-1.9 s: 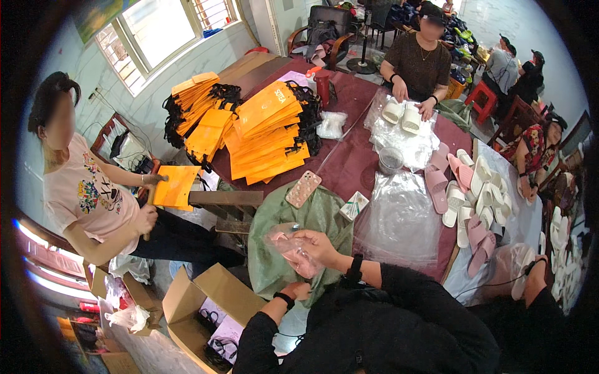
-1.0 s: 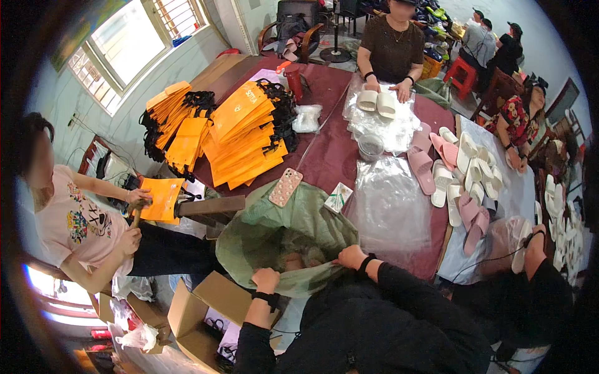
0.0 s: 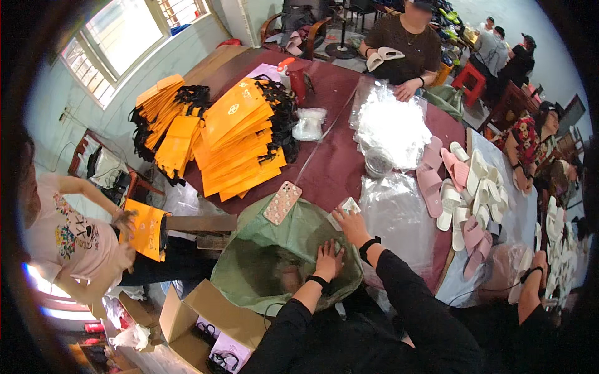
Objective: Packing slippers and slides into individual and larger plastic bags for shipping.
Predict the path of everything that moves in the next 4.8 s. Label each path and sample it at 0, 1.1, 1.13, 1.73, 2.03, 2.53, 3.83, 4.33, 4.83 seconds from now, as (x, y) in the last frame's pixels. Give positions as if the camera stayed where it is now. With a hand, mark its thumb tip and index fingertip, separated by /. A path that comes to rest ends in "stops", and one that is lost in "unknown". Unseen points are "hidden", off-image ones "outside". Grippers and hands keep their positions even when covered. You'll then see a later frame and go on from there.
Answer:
green woven sack: (283, 254) (345, 261) stops
dusty pink slide: (478, 256) (478, 256) (478, 256) (478, 256) (482, 249) (475, 246) (425, 248) (423, 241) (428, 247)
dusty pink slide: (472, 236) (472, 236) (472, 236) (472, 236) (472, 236) (466, 230) (404, 246) (402, 250) (392, 256)
clear plastic bag: (397, 217) (391, 229) (392, 227) (386, 223) (400, 220) stops
left hand: (341, 262)/(342, 247) (374, 264)/(380, 257) (373, 264)/(380, 256) (354, 256)/(352, 251) (364, 260)/(364, 259) (355, 260)/(359, 252) (386, 224)/(389, 231) (376, 248)/(378, 243) (379, 239)/(385, 231)
right hand: (344, 225)/(334, 213) (390, 274)/(391, 266) (388, 274)/(389, 268) (420, 262)/(419, 248) (452, 253)/(469, 248) (450, 255)/(466, 259) (413, 273)/(432, 250) (412, 270)/(434, 246) (424, 265)/(440, 247)

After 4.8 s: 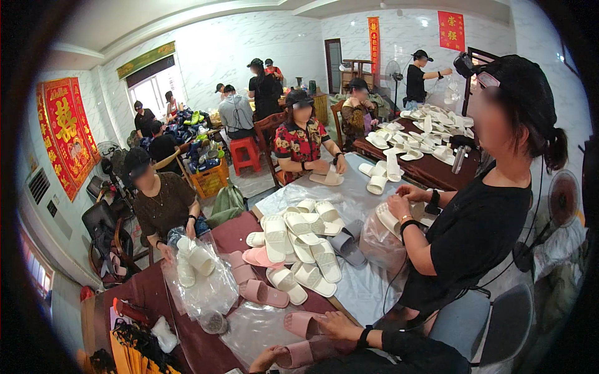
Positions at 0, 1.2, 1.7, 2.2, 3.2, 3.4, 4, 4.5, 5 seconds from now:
dusty pink slide: (307, 325) (320, 314) (316, 317) (318, 319) (327, 315) (326, 323) (319, 343) (323, 322) (318, 320)
dusty pink slide: (299, 353) (305, 343) (303, 336) (306, 334) (319, 332) (320, 338) (317, 356) (313, 342) (308, 342)
clear plastic bag: (260, 335) (264, 342) (263, 341) (266, 341) (272, 341) (269, 341) (272, 332) (266, 332) (264, 334)
left hand: (281, 354)/(281, 342) outside/(301, 368) (307, 372)/(312, 364) (309, 370)/(316, 362) (308, 366)/(307, 356) (306, 360)/(305, 354) (295, 338)/(294, 330) (300, 337)/(298, 326) (291, 336)/(286, 328)
right hand: (326, 332)/(314, 314) (320, 342)/(319, 336) (318, 338)/(311, 328) (322, 336)/(319, 325) (340, 331)/(333, 321) (342, 337)/(332, 327) (337, 347)/(326, 346) (326, 342)/(323, 335) (322, 345)/(319, 337)

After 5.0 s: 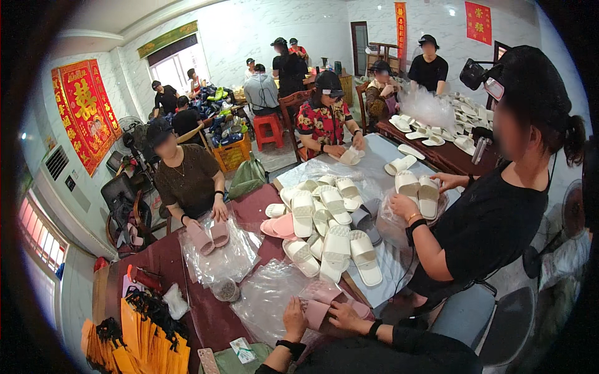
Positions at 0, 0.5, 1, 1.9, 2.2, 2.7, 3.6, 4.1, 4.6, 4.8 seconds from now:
green woven sack: (239, 363) (239, 363) (239, 363) (239, 363) (239, 363) (239, 363) (239, 363) outside outside outside
dusty pink slide: (329, 293) (331, 291) (330, 288) (334, 269) (332, 263) (334, 271) (332, 307) (334, 301) outside outside
dusty pink slide: (317, 313) (316, 308) (316, 301) (312, 281) (313, 274) (314, 278) (321, 314) (332, 314) outside outside
clear plastic bag: (276, 301) (280, 301) (295, 292) (323, 286) (324, 282) (325, 284) (326, 311) (324, 305) outside outside
left hand: (301, 306)/(298, 298) (307, 306)/(303, 296) (312, 303)/(309, 293) (337, 313)/(338, 296) (329, 311)/(331, 296) (317, 324)/(318, 303) (334, 320)/(341, 308) outside/(282, 373) outside outside
right hand: (331, 318)/(329, 310) (329, 316)/(328, 306) (328, 317)/(328, 305) (329, 302)/(331, 291) (329, 297)/(330, 286) (317, 297)/(316, 284) (345, 308)/(336, 299) (334, 293)/(331, 291) (275, 368)/(265, 368) outside

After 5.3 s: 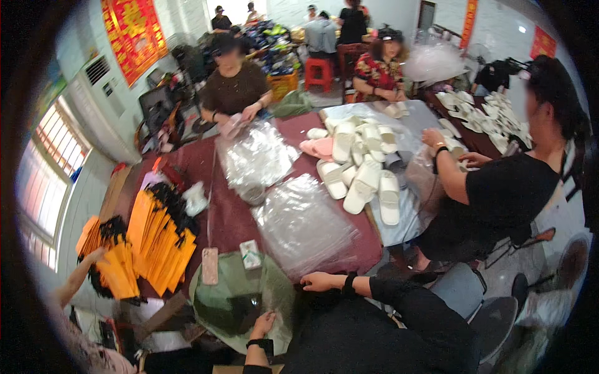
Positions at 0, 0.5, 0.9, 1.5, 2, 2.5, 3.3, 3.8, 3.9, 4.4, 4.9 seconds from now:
green woven sack: (239, 301) (236, 263) stops
bundle of clear plastic bags: (434, 62) (434, 62) (434, 62) (434, 62) (434, 62) (434, 62) (434, 62) (434, 62) (434, 62) (346, 62) (343, 78)
left hand: (275, 315)/(272, 311) (297, 266)/(296, 259) (315, 247)/(312, 235) (316, 237)/(314, 224) (306, 221)/(305, 208) (305, 207)/(302, 196) (306, 204)/(301, 199) (305, 206)/(300, 202) (308, 206)/(303, 203) (303, 218)/(300, 215) (304, 213)/(302, 211)
right hand: (304, 290)/(302, 284) (338, 246)/(336, 241) (357, 217)/(355, 214) (374, 177)/(381, 167) (379, 158)/(389, 151) (395, 139)/(405, 139) (377, 145)/(395, 129) (368, 125)/(385, 101) (358, 125)/(367, 94) (355, 132)/(347, 103) (359, 143)/(349, 132)

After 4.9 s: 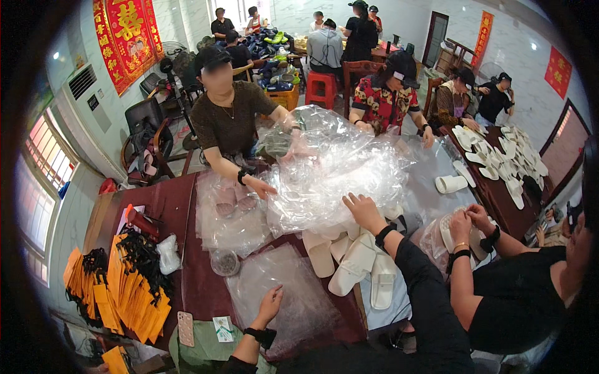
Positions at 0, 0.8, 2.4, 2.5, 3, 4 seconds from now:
bundle of clear plastic bags: (332, 178) (347, 191) (337, 196) (333, 196) (332, 204) (324, 213)
left hand: (282, 293)/(281, 287) (307, 191)/(271, 161) (313, 248)/(322, 234) (317, 251)/(326, 236) (293, 221)/(290, 201) (345, 269)/(343, 242)
right hand: (355, 210)/(344, 196) (351, 232)/(344, 225) (354, 212)/(385, 213) (360, 212)/(378, 215) (358, 225)/(361, 219) (356, 255)/(361, 244)

